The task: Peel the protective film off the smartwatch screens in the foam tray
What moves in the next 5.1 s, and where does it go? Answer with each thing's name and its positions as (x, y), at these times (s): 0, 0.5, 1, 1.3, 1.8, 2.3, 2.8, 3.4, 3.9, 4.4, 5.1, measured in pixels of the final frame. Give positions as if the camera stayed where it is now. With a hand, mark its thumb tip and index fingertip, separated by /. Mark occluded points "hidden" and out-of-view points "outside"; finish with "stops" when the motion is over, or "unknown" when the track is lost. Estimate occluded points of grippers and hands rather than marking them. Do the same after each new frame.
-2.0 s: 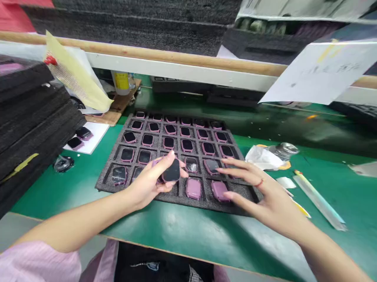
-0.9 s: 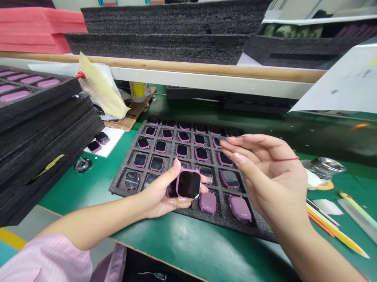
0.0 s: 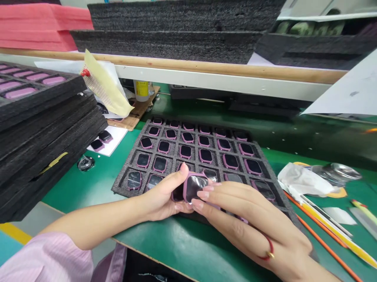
purple smartwatch: (195, 189) (195, 190) (195, 186) (183, 195) hidden hidden hidden hidden hidden hidden (183, 195)
purple smartwatch: (178, 192) (179, 191) (178, 181) (174, 170) (195, 183) (197, 183) (198, 184) (197, 185) (194, 189) (195, 190) (290, 208)
clear protective film: hidden hidden hidden hidden (196, 183) (239, 160) (227, 153) (199, 184) hidden hidden hidden
left hand: (192, 161)/(205, 191) (193, 160)/(207, 195) (196, 159)/(192, 170) (181, 140)/(185, 171) (196, 159)/(206, 183) (197, 159)/(216, 179) (198, 160)/(215, 180) (196, 159)/(210, 184) (190, 155)/(201, 182) (193, 159)/(204, 183) (178, 237)/(183, 233)
right hand: (208, 215)/(193, 205) (195, 200)/(200, 175) (192, 198)/(196, 176) (187, 198)/(189, 179) (197, 192)/(201, 194) (251, 151)/(247, 154) (238, 163)/(244, 163) (212, 205)/(200, 201) (190, 202)/(196, 174) (192, 202)/(196, 170) (278, 214)/(280, 193)

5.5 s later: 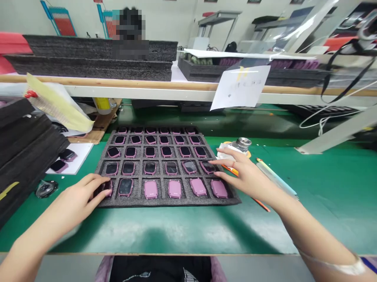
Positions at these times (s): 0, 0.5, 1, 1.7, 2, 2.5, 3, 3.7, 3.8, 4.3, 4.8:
purple smartwatch: (105, 188) (109, 184) (124, 185) (127, 192) (128, 191) (146, 164) (149, 173) (152, 175) (152, 175) (147, 178) (150, 183)
purple smartwatch: (125, 187) (125, 187) (125, 187) (127, 199) (124, 200) (144, 173) (145, 175) (152, 179) (154, 179) (149, 181) (149, 189)
purple smartwatch: (208, 166) (200, 164) (187, 162) (186, 159) (186, 161) (187, 163) (161, 178) (167, 176) (167, 176) (162, 180) (164, 181)
purple smartwatch: (190, 167) (190, 167) (190, 167) (190, 167) (188, 167) (186, 168) (155, 176) (159, 175) (159, 175) (155, 178) (157, 181)
left hand: (109, 189)/(109, 182) (118, 185)/(113, 183) (130, 185)/(128, 182) (130, 197)/(128, 186) (134, 202)/(131, 193) (153, 160)/(155, 160) (156, 162)/(165, 173) (145, 161)/(164, 169) (146, 165)/(164, 169) (168, 193)/(168, 175) (170, 193)/(167, 170)
right hand: (216, 171)/(210, 163) (202, 170)/(194, 159) (184, 167)/(183, 161) (198, 162)/(182, 164) (196, 161)/(182, 164) (198, 163)/(185, 165) (162, 182)/(148, 167) (150, 185)/(151, 153) (151, 186)/(152, 152) (149, 189)/(148, 153) (162, 162)/(149, 155)

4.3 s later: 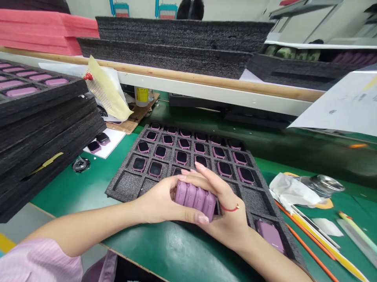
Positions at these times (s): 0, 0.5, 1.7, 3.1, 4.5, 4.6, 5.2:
purple smartwatch: (191, 196) (188, 201) (193, 195) (186, 206) (175, 188) stops
purple smartwatch: (181, 193) (179, 201) (186, 192) (178, 206) (166, 187) stops
purple smartwatch: (210, 206) (207, 204) (211, 204) (204, 210) (191, 189) (192, 188) (190, 196)
purple smartwatch: (200, 200) (198, 202) (204, 201) (197, 207) (182, 190) (182, 189) (181, 193)
clear protective film: hidden hidden hidden hidden (193, 189) (193, 188) (190, 169)
left hand: (211, 223)/(210, 195) (209, 221)/(209, 189) (205, 202)/(200, 189) (201, 218)/(210, 198) (186, 178)/(199, 186) (187, 182)/(197, 185) (178, 180)/(203, 191)
right hand: (181, 204)/(197, 163) (211, 180)/(185, 160) (182, 202)/(208, 155) (211, 183)/(184, 164) (191, 202)/(200, 199) (193, 199)/(198, 199) (184, 214)/(191, 180)

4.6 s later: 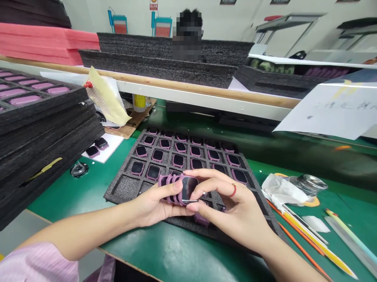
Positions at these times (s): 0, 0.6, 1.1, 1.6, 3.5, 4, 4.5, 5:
purple smartwatch: (173, 190) (171, 192) (171, 191) (172, 191) hidden hidden hidden (164, 193)
purple smartwatch: (164, 187) (164, 188) (163, 187) (166, 187) hidden hidden hidden (159, 193)
purple smartwatch: (188, 190) (187, 197) (188, 197) (185, 200) (251, 197) stops
purple smartwatch: (179, 190) (177, 194) (176, 194) (177, 193) hidden hidden (178, 180) (176, 192)
clear protective film: (190, 190) (186, 172) (198, 189) hidden hidden hidden hidden hidden
left hand: (184, 183)/(193, 186) (175, 182)/(199, 193) (177, 181)/(197, 193) (184, 189)/(192, 190) unknown
right hand: (189, 200)/(194, 200) (181, 214)/(187, 181) (217, 213)/(202, 206) (180, 212)/(183, 180) unknown

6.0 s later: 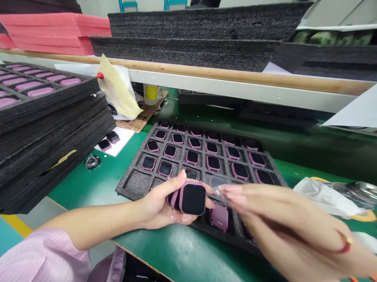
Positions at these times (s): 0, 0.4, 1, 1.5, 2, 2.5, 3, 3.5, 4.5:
purple smartwatch: (176, 197) (176, 196) (179, 197) (178, 185) (196, 196) (196, 195) (195, 195) (194, 192) (163, 191)
purple smartwatch: (170, 197) (170, 191) (171, 193) (169, 187) (177, 195) (176, 197) (175, 194) (174, 192) (155, 153)
purple smartwatch: (193, 199) (192, 197) (197, 197) (253, 185) (250, 188) (248, 192) (246, 196) stops
clear protective film: (217, 186) (194, 197) hidden hidden hidden hidden hidden hidden hidden
clear protective film: hidden hidden hidden hidden (196, 194) (221, 185) (227, 164) (195, 192) hidden
left hand: (192, 173)/(210, 195) (191, 172)/(205, 194) (192, 171)/(207, 207) (189, 164)/(192, 180) (192, 168)/(202, 190) (192, 169)/(210, 188) (193, 171)/(214, 190) (193, 171)/(204, 194) (150, 123)/(164, 156)
right hand: (230, 202)/(222, 196) (201, 224)/(186, 216) (191, 211)/(197, 179) (247, 191)/(247, 173) (192, 216)/(200, 198) (227, 181)/(232, 189) (241, 176)/(245, 176) (199, 215)/(189, 209) (160, 199)/(163, 180)

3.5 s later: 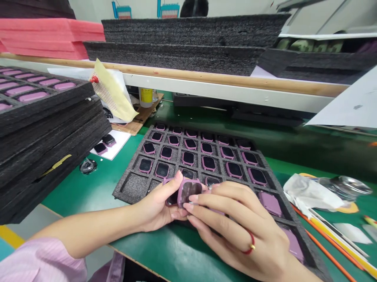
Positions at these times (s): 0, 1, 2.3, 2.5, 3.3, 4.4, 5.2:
purple smartwatch: (190, 193) (161, 193) (155, 191) stops
purple smartwatch: (171, 194) (151, 156) (191, 197) (191, 198) (189, 196) (144, 186) (133, 186)
purple smartwatch: (188, 174) (188, 174) (188, 174) (188, 174) (188, 174) hidden (195, 172)
clear protective film: hidden hidden (231, 151) (217, 176) (191, 195) hidden hidden
left hand: (189, 172)/(200, 194) (146, 126)/(160, 158) (188, 171)/(209, 195) (187, 170)/(206, 194) (189, 173)/(194, 196) (137, 116)/(145, 132) (154, 165)/(147, 159)
right hand: (196, 216)/(185, 210) (157, 201)/(160, 182) (241, 173)/(254, 163) (226, 189)/(227, 189) (194, 216)/(186, 209) (140, 194)/(144, 177) (195, 180)/(194, 167)

